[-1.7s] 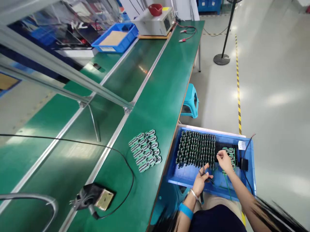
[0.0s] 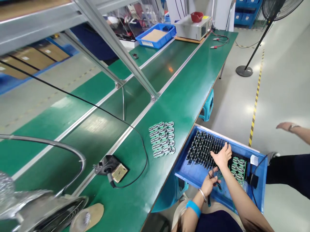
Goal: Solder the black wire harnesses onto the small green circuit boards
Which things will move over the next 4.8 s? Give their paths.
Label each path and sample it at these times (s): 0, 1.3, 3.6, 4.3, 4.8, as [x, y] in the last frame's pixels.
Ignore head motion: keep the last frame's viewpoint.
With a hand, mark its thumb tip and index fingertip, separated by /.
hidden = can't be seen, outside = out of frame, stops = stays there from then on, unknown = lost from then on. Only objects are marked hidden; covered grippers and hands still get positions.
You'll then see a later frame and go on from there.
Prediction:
blue-handled cutters: [212, 182] [212, 182] [196, 192] [237, 202] [235, 192]
right hand: [213, 148]/[226, 142] [201, 144]/[212, 135] [192, 176]/[193, 166] [237, 193]/[232, 191] [234, 185]/[228, 186]

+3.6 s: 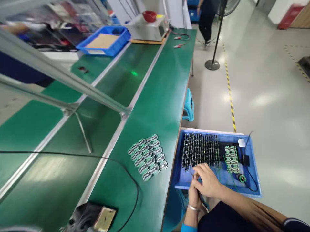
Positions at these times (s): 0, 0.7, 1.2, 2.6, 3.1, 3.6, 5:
blue-handled cutters: [201, 197] [239, 186] [235, 178] [229, 173] [226, 169] [225, 158] [231, 170]
green circuit board panel: hidden [220, 148] [218, 151] [217, 167] [150, 159] stops
green circuit board panel: hidden hidden hidden hidden hidden [215, 149] [216, 159]
right hand: [193, 183]/[191, 172] [237, 178]/[233, 178] [233, 172]/[228, 175] [229, 176]/[230, 173] [225, 174]/[226, 169] [222, 157]/[223, 156] [230, 173]/[227, 172]

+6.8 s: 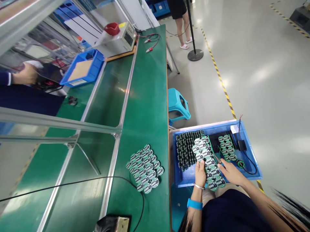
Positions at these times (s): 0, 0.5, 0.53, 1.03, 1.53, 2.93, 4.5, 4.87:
blue-handled cutters: [219, 162] [227, 162] [227, 162] [211, 160] hidden hidden hidden hidden
green circuit board panel: [208, 162] [200, 167] [198, 167] [137, 175] [144, 169] hidden hidden hidden
left hand: [203, 160]/[205, 160] [192, 161]/[196, 160] [192, 161]/[196, 160] [133, 171]/[138, 172] [135, 172]/[134, 174] unknown
right hand: [217, 164]/[217, 164] [223, 163]/[225, 162] [225, 163]/[227, 161] [210, 165]/[209, 161] [150, 163]/[154, 157] unknown

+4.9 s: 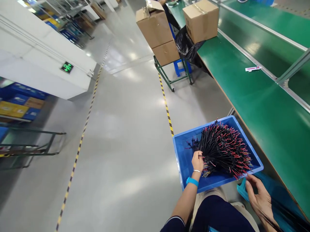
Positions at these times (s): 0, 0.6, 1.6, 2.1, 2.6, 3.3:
black wire bundle with red tips: hidden hidden [205, 144] [205, 149] [269, 147] outside
left hand: [206, 156]/[206, 156] [197, 151]/[194, 150] [203, 145]/[203, 146] unknown
right hand: [248, 184]/[248, 177] [242, 183]/[240, 175] [232, 180]/[229, 177] [196, 152]/[204, 141] [290, 145]/[298, 130] outside

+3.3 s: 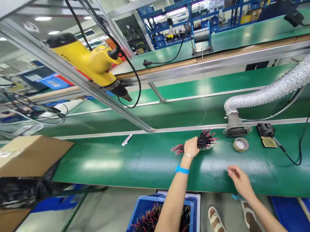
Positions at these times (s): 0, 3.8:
black wire bundle with red tips: [196, 143] [206, 141]
left hand: [202, 145]/[200, 142] outside
right hand: [229, 170]/[227, 168] outside

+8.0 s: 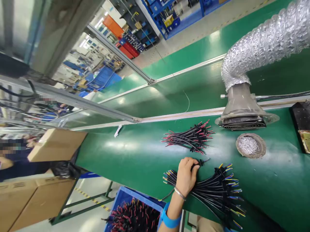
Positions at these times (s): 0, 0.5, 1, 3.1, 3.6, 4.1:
black wire bundle with yellow and blue tips: [209, 189] [209, 189] [212, 178] hidden hidden hidden
single black wire harness: [194, 166] [185, 161] hidden hidden hidden hidden
left hand: [197, 166]/[198, 164] [188, 159]/[190, 158] [214, 204]/[216, 169] unknown

